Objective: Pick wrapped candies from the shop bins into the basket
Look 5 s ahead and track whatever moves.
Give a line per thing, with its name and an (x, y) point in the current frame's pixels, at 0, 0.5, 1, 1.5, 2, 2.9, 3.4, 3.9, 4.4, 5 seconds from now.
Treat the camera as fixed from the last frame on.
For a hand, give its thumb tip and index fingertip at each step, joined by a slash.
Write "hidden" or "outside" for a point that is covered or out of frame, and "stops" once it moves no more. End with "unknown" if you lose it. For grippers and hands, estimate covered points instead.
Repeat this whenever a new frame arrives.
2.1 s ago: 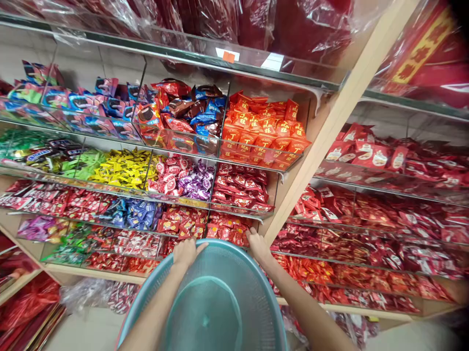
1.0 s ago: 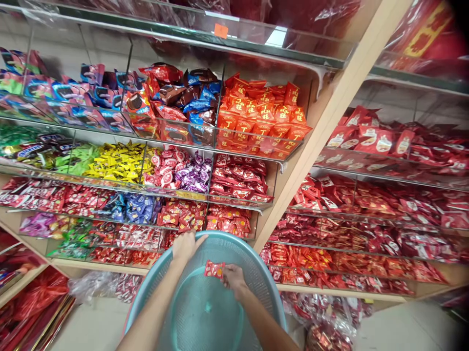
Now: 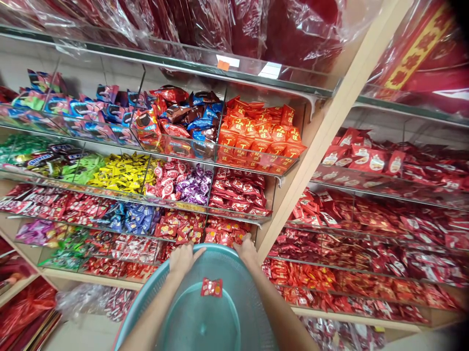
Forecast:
red wrapped candy: hidden hidden (207, 285) (203, 307) (205, 309) stops
red wrapped candy: hidden hidden hidden hidden hidden hidden (211, 315) (203, 335) stops
right hand: (236, 243)/(243, 238) (239, 240)/(245, 236) (216, 295)/(211, 283) (213, 316)/(204, 300) (233, 244)/(230, 239) (232, 242)/(233, 239) (208, 313)/(206, 309) (206, 336)/(203, 326) unknown

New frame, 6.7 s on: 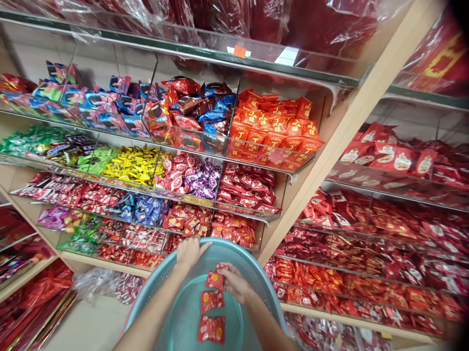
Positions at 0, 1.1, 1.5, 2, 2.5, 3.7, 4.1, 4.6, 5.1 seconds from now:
red wrapped candy: (223, 268) (196, 283) stops
red wrapped candy: hidden hidden hidden hidden (219, 227) (193, 295) stops
right hand: (219, 270)/(220, 266) (198, 282)/(203, 268) (217, 246)/(216, 247) (220, 227)/(216, 224) (225, 224)/(220, 223) (202, 285)/(202, 287) (202, 291)/(202, 294) (203, 290)/(203, 293) outside/(210, 314)

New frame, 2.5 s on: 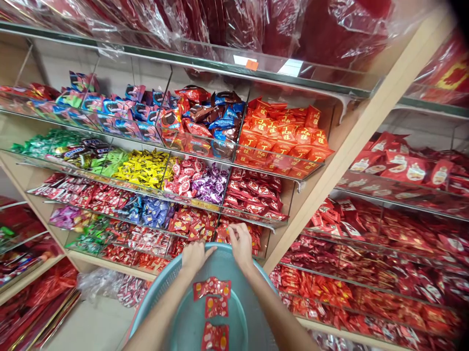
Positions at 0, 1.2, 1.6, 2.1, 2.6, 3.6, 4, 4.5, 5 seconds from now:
red wrapped candy: (215, 337) (215, 337) (215, 337) (215, 337) (211, 340) (236, 300) (234, 303) stops
red wrapped candy: (226, 232) (197, 301) stops
right hand: (231, 229)/(227, 228) (206, 291)/(206, 293) (206, 297)/(206, 300) (208, 296)/(207, 300) outside/(214, 322) (236, 305)/(242, 287) (234, 299)/(242, 288) (256, 240)/(255, 239) (253, 239)/(252, 242)

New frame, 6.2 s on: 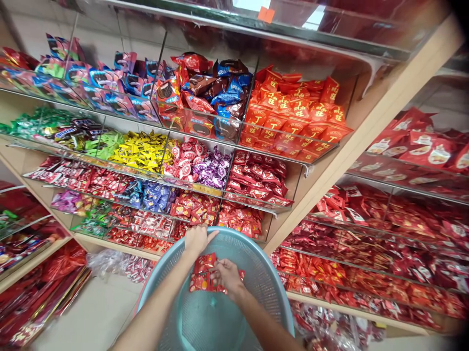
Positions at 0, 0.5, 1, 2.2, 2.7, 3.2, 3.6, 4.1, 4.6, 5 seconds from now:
red wrapped candy: (209, 261) (224, 258) (233, 267) stops
red wrapped candy: hidden hidden hidden hidden (232, 258) (230, 284) (233, 287) (234, 291) stops
right hand: (215, 261)/(217, 265) (234, 259)/(236, 264) (241, 270)/(243, 277) (247, 225)/(255, 222) (235, 267)/(235, 255) (234, 294)/(229, 280) (230, 275)/(233, 264) (234, 224)/(240, 218) unknown

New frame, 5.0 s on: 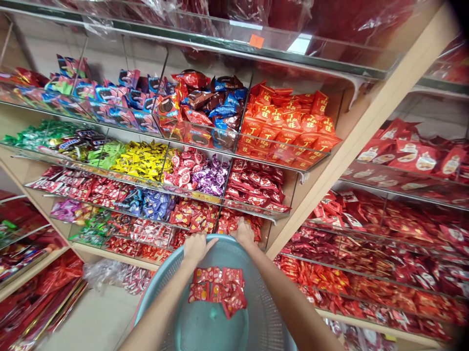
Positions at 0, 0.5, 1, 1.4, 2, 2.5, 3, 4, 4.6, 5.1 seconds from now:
red wrapped candy: (234, 301) (234, 301) (234, 301) (231, 303) (231, 298) (230, 293) (230, 293) (234, 300) stops
red wrapped candy: hidden (228, 239) (209, 269) (213, 270) stops
right hand: (233, 232)/(239, 223) (229, 243)/(231, 239) (211, 274)/(210, 263) (231, 311)/(226, 290) (233, 308)/(231, 290) (232, 303)/(231, 277) (229, 308)/(228, 276) (232, 284)/(228, 273) (233, 281)/(232, 271) (234, 311)/(229, 292)

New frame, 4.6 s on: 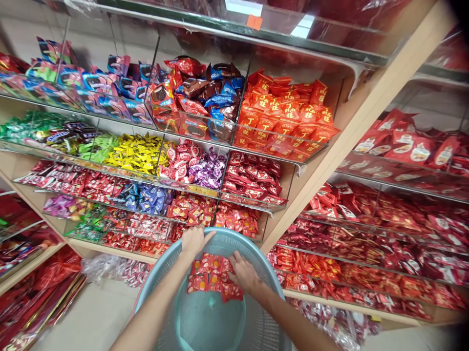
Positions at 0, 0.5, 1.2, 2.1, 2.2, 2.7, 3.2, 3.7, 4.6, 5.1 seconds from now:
right hand: (231, 271)/(230, 262) (231, 299)/(227, 282) (227, 293)/(227, 274) (243, 233)/(239, 222) (243, 233)/(240, 224) (235, 233)/(236, 222) (207, 289)/(207, 271) (207, 282)/(211, 266) (246, 231)/(241, 224) (229, 248)/(233, 239)

